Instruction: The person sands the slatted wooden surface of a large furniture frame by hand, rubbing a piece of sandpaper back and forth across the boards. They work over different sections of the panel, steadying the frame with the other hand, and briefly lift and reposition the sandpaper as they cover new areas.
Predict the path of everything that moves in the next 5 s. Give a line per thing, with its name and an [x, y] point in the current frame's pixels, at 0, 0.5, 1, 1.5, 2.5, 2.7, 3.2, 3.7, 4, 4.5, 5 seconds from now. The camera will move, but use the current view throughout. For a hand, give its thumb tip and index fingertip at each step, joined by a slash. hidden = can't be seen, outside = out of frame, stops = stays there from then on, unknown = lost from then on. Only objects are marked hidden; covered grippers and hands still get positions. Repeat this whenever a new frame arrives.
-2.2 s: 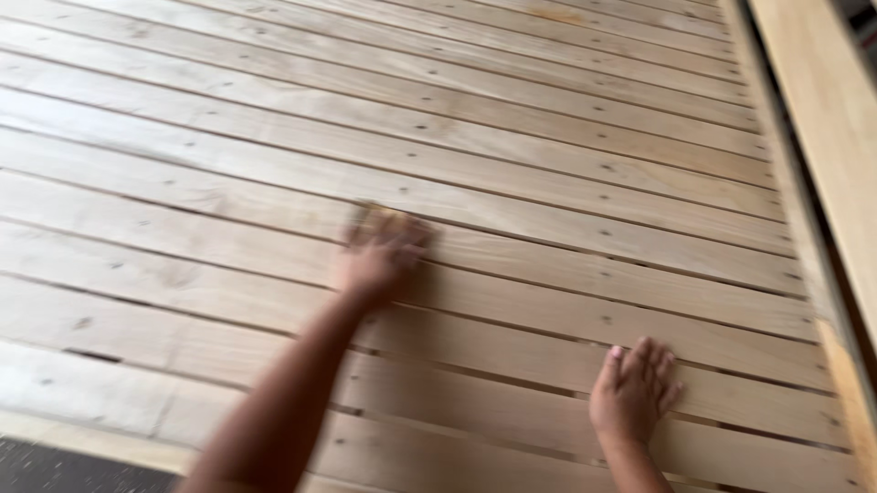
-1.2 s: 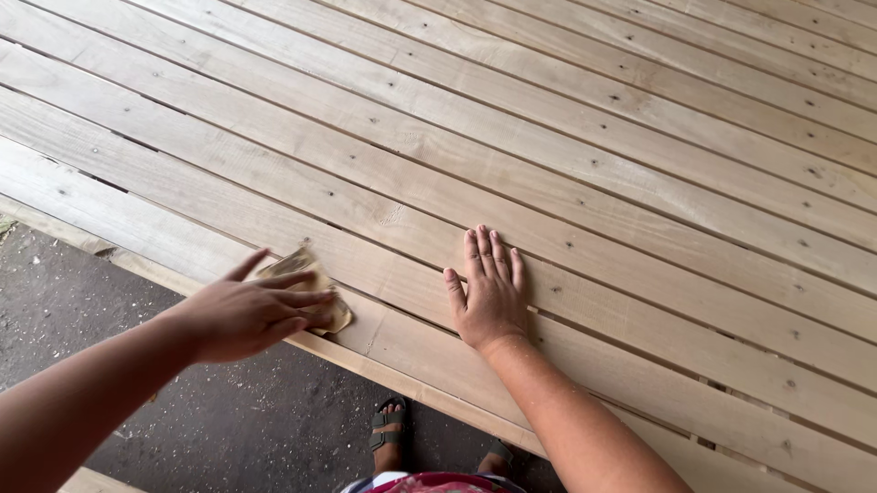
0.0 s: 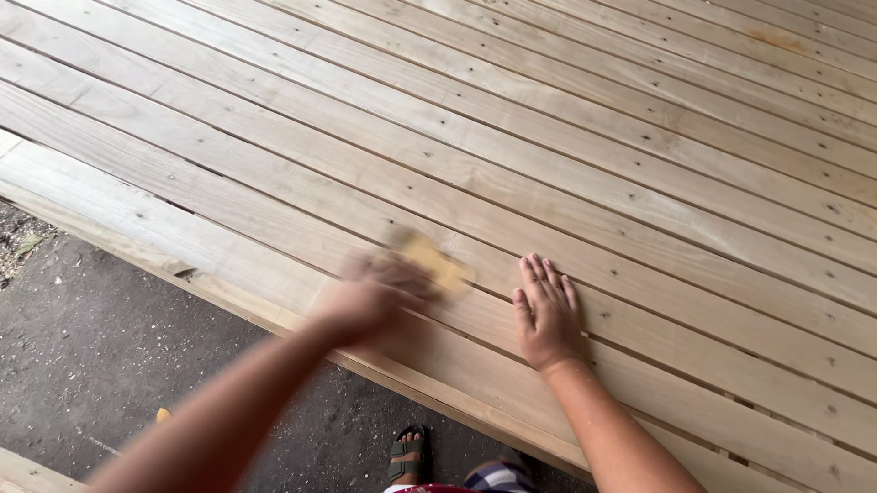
small tan piece of sandpaper: [430, 264] [311, 169] [404, 232] [228, 222] [212, 286] [213, 282] [217, 283] [211, 277] [295, 319] [263, 304] [330, 322]
left hand: [404, 305]/[426, 298] [354, 199]/[362, 184] [405, 260]/[415, 244] [226, 260]/[239, 221] [221, 308]/[247, 279] [214, 301]/[233, 278] [215, 298]/[243, 283] [227, 311]/[251, 284] [270, 342]/[288, 311] [246, 336]/[277, 309] [332, 383]/[361, 371]
right hand: [521, 291]/[528, 257] [567, 282]/[580, 251] [565, 263]/[575, 243] [450, 276]/[481, 258] [397, 315]/[432, 279] [395, 314]/[433, 277] [397, 314]/[435, 278] [398, 315]/[434, 278] [399, 316]/[433, 279] [412, 313]/[440, 280] [495, 353]/[515, 322]

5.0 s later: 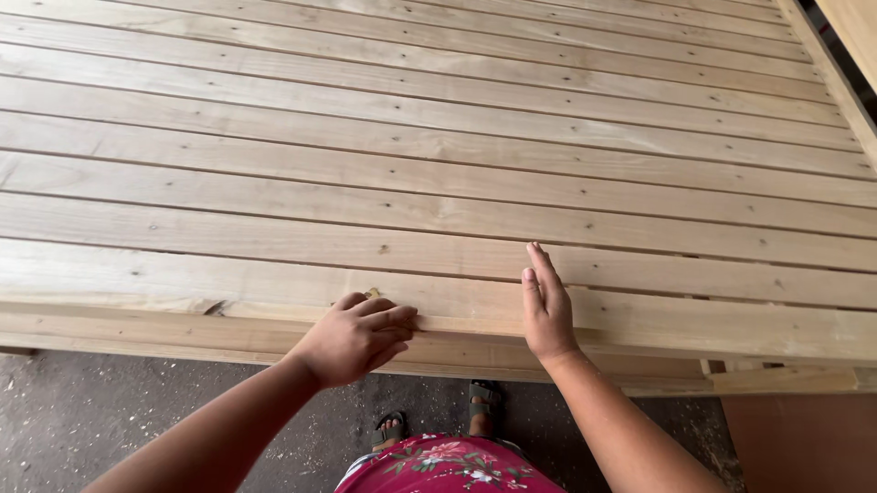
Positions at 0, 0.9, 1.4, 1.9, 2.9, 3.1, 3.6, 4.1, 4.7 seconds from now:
small tan piece of sandpaper: [375, 300] [291, 324] [294, 325] hidden hidden hidden hidden hidden hidden
left hand: [397, 351]/[418, 331] [298, 317]/[285, 308] [314, 323]/[309, 311] [513, 337]/[500, 329] [523, 344]/[502, 326] [594, 352]/[570, 337] [542, 347]/[540, 338] [535, 346]/[525, 332] [872, 361]/[855, 362]
right hand: [528, 272]/[531, 245] [529, 280]/[538, 253] [521, 280]/[528, 254] [523, 280]/[529, 254] [588, 296]/[599, 268] [634, 314]/[649, 289] [681, 347]/[721, 330] [708, 356]/[731, 337] outside

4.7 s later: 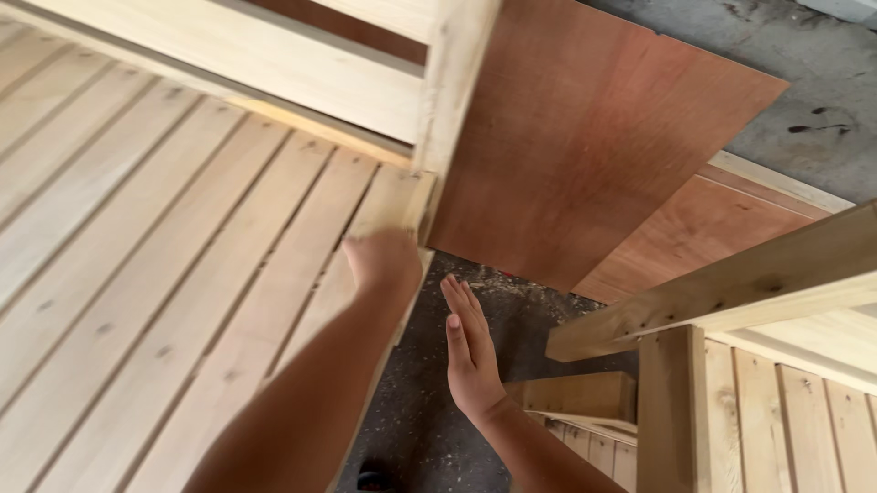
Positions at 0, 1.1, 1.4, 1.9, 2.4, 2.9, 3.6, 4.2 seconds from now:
small tan piece of sandpaper: hidden outside outside outside [355, 355] [417, 190] [362, 321] outside
left hand: [401, 251]/[399, 260] outside outside outside [353, 370]/[337, 381] [420, 199]/[401, 218] [364, 336]/[341, 340] outside
right hand: [452, 320]/[446, 287] outside/[309, 434] outside/[288, 476] outside/[283, 492] [379, 357]/[368, 328] [438, 232]/[428, 213] [384, 316]/[381, 291] [347, 430]/[345, 394]

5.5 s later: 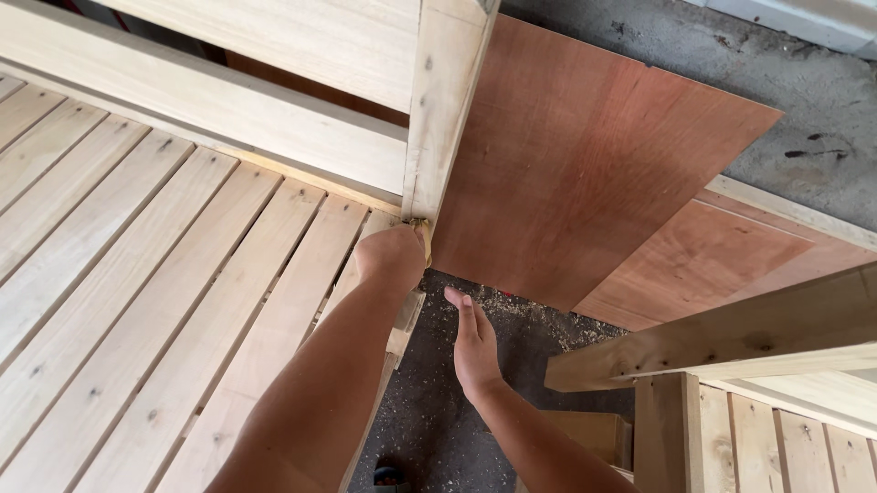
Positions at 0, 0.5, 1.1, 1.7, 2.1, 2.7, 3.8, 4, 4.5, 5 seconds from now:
small tan piece of sandpaper: [422, 236] [345, 416] outside outside outside hidden outside outside outside hidden
left hand: [417, 230]/[406, 256] [349, 428]/[340, 443] outside outside unknown
right hand: [468, 300]/[449, 291] [349, 355]/[351, 319] outside outside outside outside outside outside outside outside

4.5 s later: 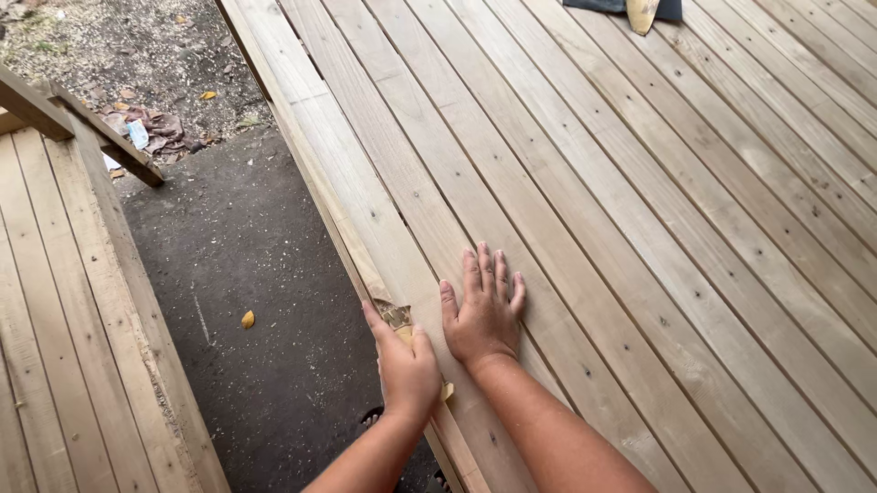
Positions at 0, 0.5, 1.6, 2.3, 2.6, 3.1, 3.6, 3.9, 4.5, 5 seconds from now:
small tan piece of sandpaper: [404, 333] [348, 221] [221, 8] [277, 88] [309, 140] [294, 118] [243, 36] [240, 32] hidden hidden
left hand: [411, 316]/[353, 289] [353, 215]/[305, 192] [227, 1]/[221, 15] [282, 80]/[242, 71] [318, 137]/[277, 124] [298, 109]/[272, 112] [246, 24]/[237, 39] [236, 10]/[222, 21] [359, 107]/[347, 74] [378, 82]/[396, 62]
right hand: [446, 286]/[473, 249] [440, 262]/[463, 228] [317, 132]/[328, 98] [330, 128]/[334, 99] [348, 176]/[347, 138] [345, 159]/[339, 128] [294, 78]/[308, 51] [289, 74]/[306, 46] [377, 94]/[386, 78] [451, 138]/[483, 124]

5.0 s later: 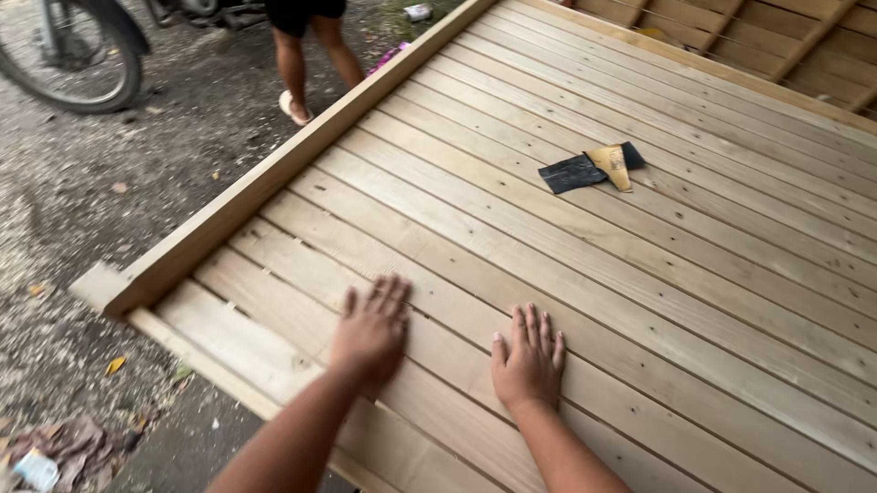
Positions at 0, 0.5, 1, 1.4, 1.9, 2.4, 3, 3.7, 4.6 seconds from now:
small tan piece of sandpaper: hidden hidden hidden hidden hidden [289, 286] [365, 288] [298, 248] [522, 327]
left hand: [403, 318]/[403, 283] [505, 354]/[517, 321] [444, 289]/[445, 254] [359, 223]/[358, 195] [440, 389]/[466, 353] [317, 293]/[289, 257] [372, 304]/[376, 268] [307, 258]/[314, 234] [486, 334]/[513, 318]
right hand: [500, 334]/[520, 305] [556, 350]/[577, 330] [534, 355]/[564, 334] [532, 356]/[562, 333] [538, 359]/[559, 334] [535, 407]/[569, 373] [538, 403]/[571, 374] [546, 393]/[577, 367] [552, 390]/[587, 366]

